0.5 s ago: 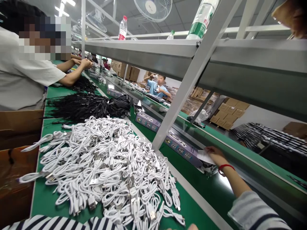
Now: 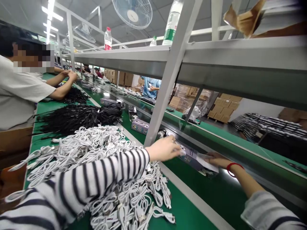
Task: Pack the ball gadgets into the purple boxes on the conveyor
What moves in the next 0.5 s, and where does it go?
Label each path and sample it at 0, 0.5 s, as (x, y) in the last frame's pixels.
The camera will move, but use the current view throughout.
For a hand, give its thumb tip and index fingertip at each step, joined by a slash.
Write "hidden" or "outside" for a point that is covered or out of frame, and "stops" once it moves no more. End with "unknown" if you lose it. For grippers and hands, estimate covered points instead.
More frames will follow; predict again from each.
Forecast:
white paper leaflet: (206, 161) (215, 168)
left hand: (183, 154)/(181, 152) (169, 134)/(169, 133)
right hand: (205, 158)/(204, 158) (211, 161)/(213, 163)

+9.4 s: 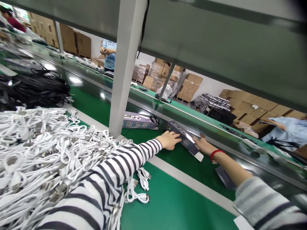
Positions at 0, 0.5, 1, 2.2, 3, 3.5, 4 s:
purple product box: (185, 139) (194, 144) stops
purple product box: (139, 121) (139, 121) (147, 127) (165, 134) (170, 140) (177, 144) (186, 148)
soccer ball gadget: (154, 121) (154, 121) (154, 121) (179, 136) hidden hidden hidden
white paper leaflet: (244, 224) (232, 220) (222, 217) (179, 131) hidden hidden hidden
coiled white USB cable: hidden (145, 175) (165, 129) hidden hidden hidden hidden
left hand: (174, 145)/(180, 140) (149, 173)/(155, 166) (164, 129)/(164, 127) (170, 144)/(169, 127) (184, 147)/(180, 132) (286, 196)/(272, 194) outside

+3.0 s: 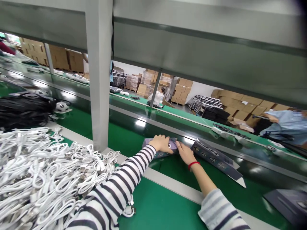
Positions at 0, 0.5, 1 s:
purple product box: (161, 148) (169, 151) (178, 154)
left hand: (174, 154)/(170, 138) (256, 195)/(247, 194) outside

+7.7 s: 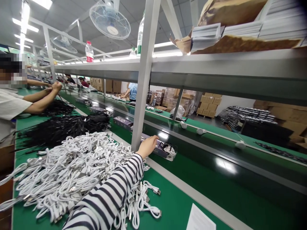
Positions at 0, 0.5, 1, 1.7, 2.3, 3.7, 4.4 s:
purple product box: (158, 148) (160, 149) (161, 151) (172, 156) (177, 156) (206, 170) (206, 170)
soccer ball gadget: (169, 151) (169, 151) (169, 151) (189, 163) hidden hidden hidden
soccer ball gadget: hidden hidden (146, 133) (146, 133) (146, 133) (173, 146) (179, 148)
white paper leaflet: hidden (189, 156) (183, 158) (193, 162) hidden hidden hidden
white paper leaflet: (201, 220) (201, 220) (201, 220) (201, 220) (201, 220) outside (196, 218)
left hand: (157, 139)/(159, 139) (160, 143)/(157, 140) (156, 142)/(156, 139) (152, 139)/(152, 138) (164, 148)/(165, 146) (166, 151)/(167, 149) (173, 146)/(175, 147)

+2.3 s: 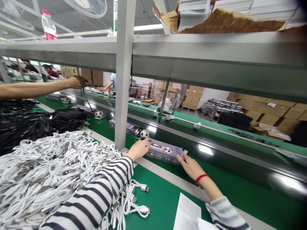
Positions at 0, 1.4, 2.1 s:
purple product box: (164, 152) (194, 165) (194, 165)
soccer ball gadget: (143, 134) (159, 140) (167, 144)
white paper leaflet: (188, 214) (187, 226) (184, 209)
left hand: (151, 143)/(151, 141) (153, 146)/(154, 144) (160, 140)/(162, 141)
right hand: (178, 154)/(178, 155) outside/(182, 208) (182, 200)/(178, 199)

